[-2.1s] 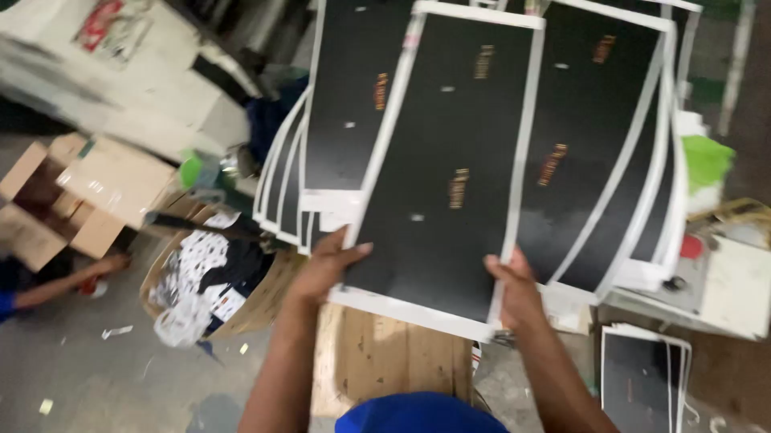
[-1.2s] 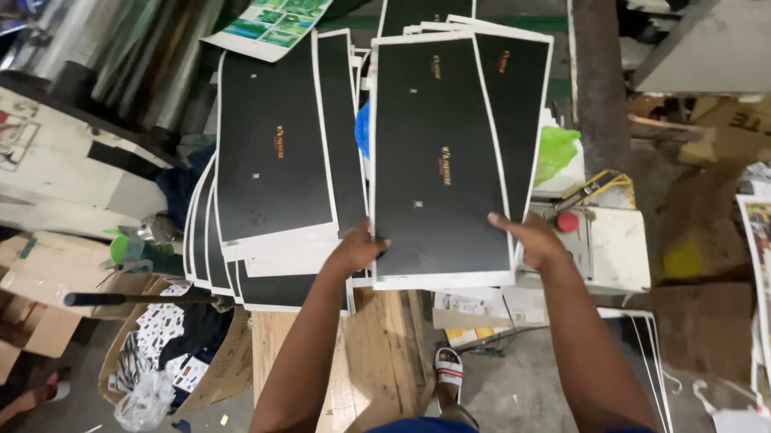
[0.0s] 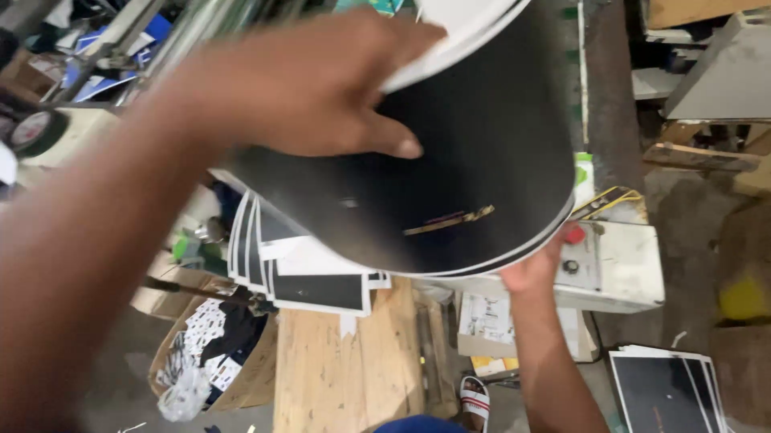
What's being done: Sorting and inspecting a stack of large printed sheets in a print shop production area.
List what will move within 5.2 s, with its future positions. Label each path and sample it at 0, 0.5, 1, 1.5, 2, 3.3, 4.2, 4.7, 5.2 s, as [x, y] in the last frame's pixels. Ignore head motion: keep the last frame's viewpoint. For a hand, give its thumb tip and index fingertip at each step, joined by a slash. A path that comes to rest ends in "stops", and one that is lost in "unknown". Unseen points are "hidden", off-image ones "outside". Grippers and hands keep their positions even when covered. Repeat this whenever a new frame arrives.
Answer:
stack of black printed sheets: [440, 168] [358, 372] outside outside outside [311, 408] outside [334, 420] [297, 426]
black printed sheet with white border: hidden hidden hidden hidden [299, 418] [326, 405] [323, 408] [406, 305] [471, 224]
left hand: [400, 146]/[434, 66] [150, 420]/[177, 391] outside outside outside outside/[205, 405] outside/[187, 415] outside/[201, 406] outside/[196, 432]
right hand: [571, 220]/[534, 194] [547, 402]/[568, 325] [470, 420]/[487, 351] [453, 327]/[435, 310] [429, 326]/[411, 338] outside/[445, 376] [428, 350]/[427, 339] unknown

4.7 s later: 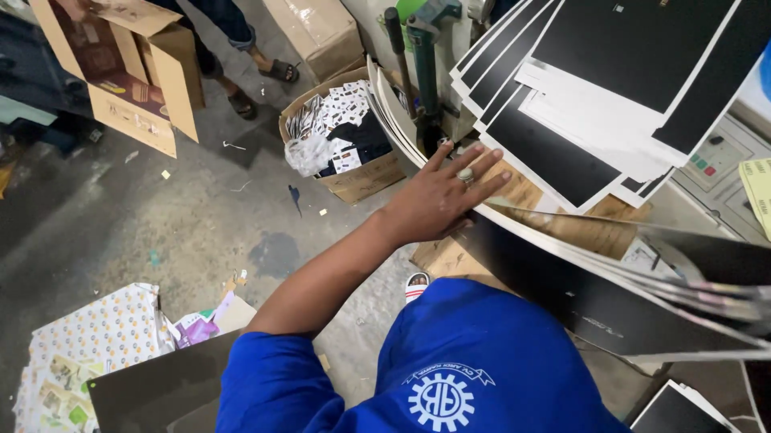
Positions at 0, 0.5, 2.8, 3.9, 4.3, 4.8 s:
stack of black printed sheets: [530, 267] [508, 246] [535, 216] [513, 222] [520, 249] [539, 263]
black printed sheet with white border: [708, 221] outside outside [509, 255] hidden hidden
left hand: [466, 222]/[503, 176] [449, 213]/[457, 195] [478, 191]/[485, 168] [491, 213]/[492, 197] [480, 238]/[499, 209] [486, 241]/[501, 232]

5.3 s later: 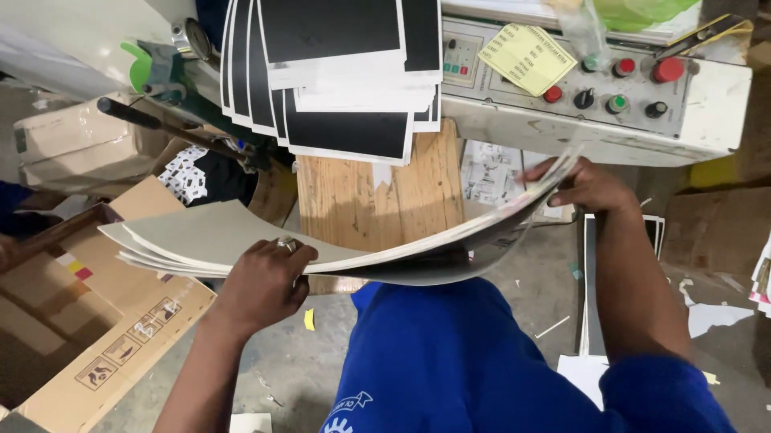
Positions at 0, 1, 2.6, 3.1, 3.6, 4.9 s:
stack of black printed sheets: [373, 265] [328, 269] [365, 241] [376, 221] [364, 227] [373, 246]
left hand: [296, 279]/[305, 255] [129, 307]/[99, 242] [231, 238]/[237, 232] unknown
right hand: [554, 206]/[535, 181] [536, 265]/[527, 211] [486, 237]/[500, 238] [528, 292]/[542, 264] [523, 279]/[545, 241] [552, 254]/[568, 241]

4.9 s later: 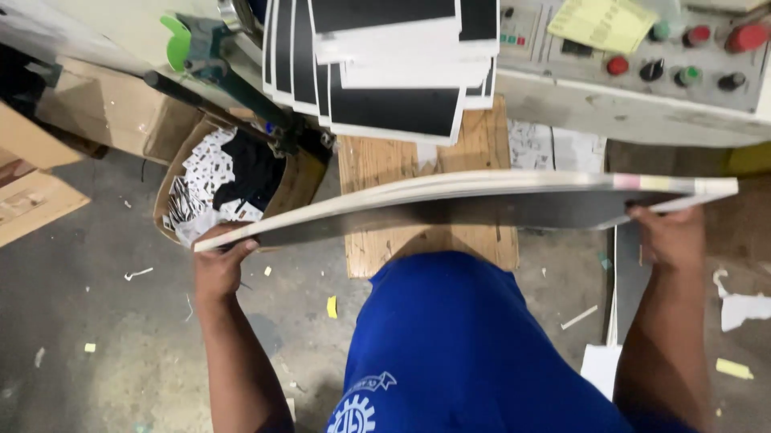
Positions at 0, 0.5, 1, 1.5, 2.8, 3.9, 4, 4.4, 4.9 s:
stack of black printed sheets: [452, 202] [456, 204] [458, 216] [456, 221] [457, 205] [461, 206] [460, 207] [456, 206] [453, 206]
left hand: [255, 247]/[250, 230] [252, 249]/[244, 226] [234, 241]/[213, 223] [239, 248]/[220, 236] [244, 259]/[228, 238] [284, 242]/[269, 213] [347, 237]/[322, 206] [445, 207]/[419, 172] [441, 194]/[409, 189]
right hand: [634, 214]/[651, 200] [644, 211]/[660, 202] [672, 208]/[699, 189] [657, 207]/[674, 191] [654, 215]/[668, 208] [645, 214]/[666, 201] [643, 212]/[665, 200] [626, 211]/[644, 199] [622, 214]/[639, 201]

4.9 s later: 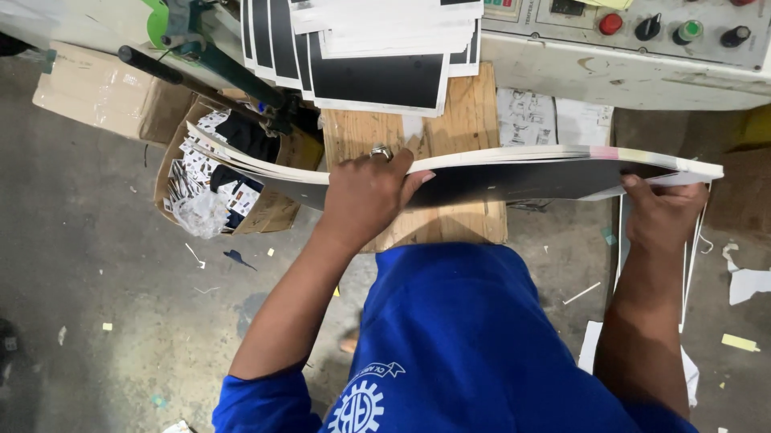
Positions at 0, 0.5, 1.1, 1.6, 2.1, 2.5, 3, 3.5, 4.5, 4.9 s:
stack of black printed sheets: [446, 178] [457, 168] [445, 192] [442, 227] [415, 194] [422, 194] [432, 190] [442, 181] [465, 172] [462, 173]
left hand: [428, 168]/[395, 163] [425, 179]/[393, 170] [227, 246]/[214, 231] [244, 253]/[231, 247] [220, 218]/[212, 224] [279, 188]/[242, 192] [498, 171]/[493, 154] [500, 169]/[493, 151] [580, 128]/[543, 118] [589, 135]/[551, 119]
right hand: [629, 180]/[649, 165] [624, 178]/[649, 173] [627, 194]/[647, 181] [627, 198]/[645, 181] [607, 184]/[631, 169] [559, 176]/[578, 169] [556, 177]/[568, 187] [604, 228]/[584, 241] [567, 262]/[576, 272] [558, 268]/[565, 277]

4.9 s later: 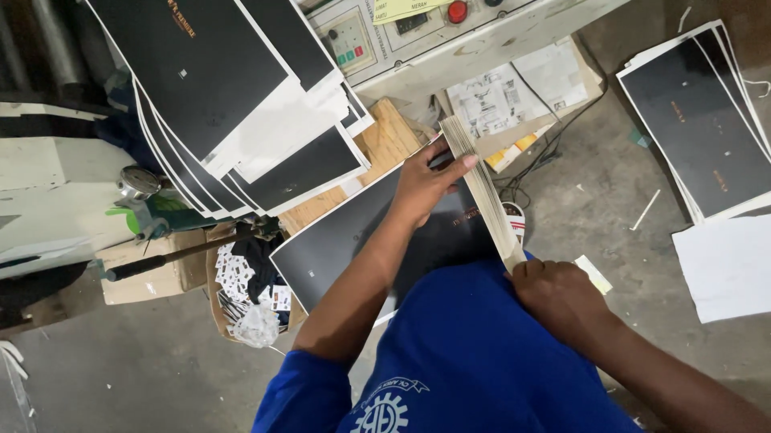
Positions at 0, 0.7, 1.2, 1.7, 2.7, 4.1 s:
left hand: [473, 160]/[449, 146] [473, 167]/[448, 147] [470, 167]/[453, 148] [464, 166]/[422, 129] [463, 155]/[441, 149] [465, 148]/[446, 149]

